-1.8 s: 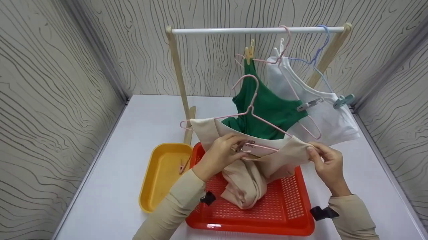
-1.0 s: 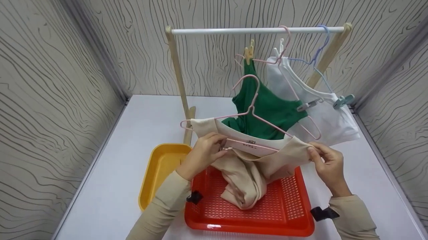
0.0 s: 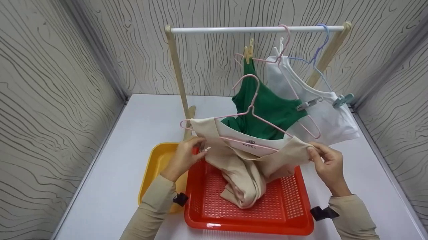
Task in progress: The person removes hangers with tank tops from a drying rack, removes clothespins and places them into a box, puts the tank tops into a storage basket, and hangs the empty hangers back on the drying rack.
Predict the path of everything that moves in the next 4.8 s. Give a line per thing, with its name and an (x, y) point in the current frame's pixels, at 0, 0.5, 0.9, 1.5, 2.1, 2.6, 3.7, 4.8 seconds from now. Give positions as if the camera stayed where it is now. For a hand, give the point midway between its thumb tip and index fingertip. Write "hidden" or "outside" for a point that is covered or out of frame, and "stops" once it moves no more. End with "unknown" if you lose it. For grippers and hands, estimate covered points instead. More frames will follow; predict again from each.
pink hanger: (250, 123) (250, 123) (250, 123) (250, 123) (250, 124) (249, 124) (249, 124) (243, 128)
pink clothespin: (204, 149) (193, 150) (186, 151) (178, 154) (174, 161) (175, 165) (172, 167) (172, 167)
left hand: (212, 152) (203, 154) (195, 158) (185, 161) (178, 167) (176, 169) (185, 138) (210, 135)

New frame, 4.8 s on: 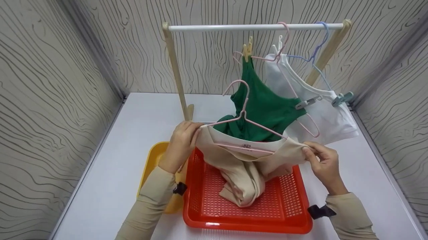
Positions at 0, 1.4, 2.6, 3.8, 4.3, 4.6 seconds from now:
beige tank top: (243, 165) (244, 166) (246, 167) (246, 173) stops
pink hanger: (242, 127) (238, 131) (227, 123) (240, 136) (242, 140) (243, 140)
left hand: (208, 134) (221, 135) (210, 132) (222, 141) (224, 145) (225, 145)
right hand: (307, 153) (303, 154) (323, 159) (292, 187) (295, 184) (301, 177)

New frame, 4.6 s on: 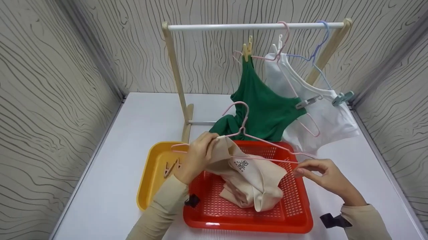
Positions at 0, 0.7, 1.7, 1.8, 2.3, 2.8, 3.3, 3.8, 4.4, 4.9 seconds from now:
pink hanger: (243, 140) (244, 141) (244, 142) (244, 142) (246, 139) (256, 138) (265, 136) (283, 132) (285, 125) (272, 119)
left hand: (225, 145) (227, 146) (227, 146) (227, 146) (225, 145) (223, 145) (217, 144) (206, 142) (215, 156) (225, 187)
right hand: (301, 176) (313, 161) (301, 165) (301, 165) (306, 164) (317, 164) (327, 163) (346, 162) (348, 159) (333, 153)

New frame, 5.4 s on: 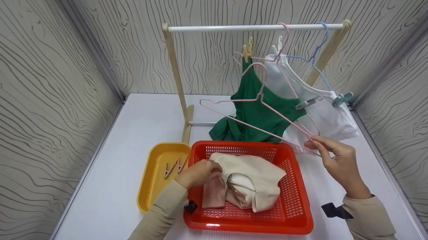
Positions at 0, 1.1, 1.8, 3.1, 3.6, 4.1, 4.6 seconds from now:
pink hanger: (257, 112) (235, 81) (223, 70) (204, 76) (204, 76) (196, 77) (196, 77)
left hand: (228, 179) (229, 166) (230, 168) (231, 171) stops
right hand: (315, 148) (287, 120) (268, 107) (239, 113) (239, 119) (249, 126) (271, 126)

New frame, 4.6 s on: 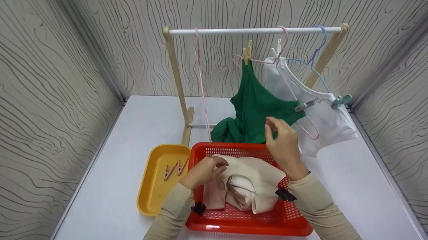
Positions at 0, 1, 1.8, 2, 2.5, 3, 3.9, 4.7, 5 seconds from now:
left hand: (233, 172) (234, 171) (234, 171) (233, 171) (234, 172) (232, 172) (236, 164) (252, 147) (256, 146)
right hand: (270, 128) (314, 122) (310, 118) (308, 119) (307, 120) (307, 120) (307, 119) (307, 122) (305, 123)

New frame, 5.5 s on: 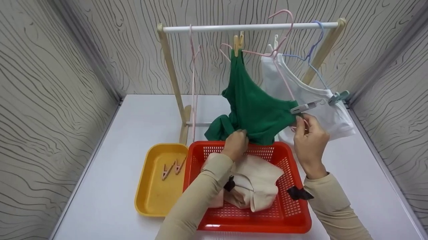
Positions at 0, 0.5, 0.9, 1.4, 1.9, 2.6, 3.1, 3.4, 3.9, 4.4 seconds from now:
green tank top: (253, 109) (256, 109) (255, 108) (253, 107) (258, 115) (261, 127) stops
pink hanger: (274, 63) (278, 64) (277, 66) (280, 66) (283, 72) (280, 80) stops
left hand: (252, 143) (242, 133) (237, 124) (238, 117) (258, 134) (262, 166) (242, 153) (236, 149) (235, 144) (238, 140)
right hand: (304, 122) (306, 123) (305, 124) (307, 126) (310, 132) (310, 138) (312, 139) stops

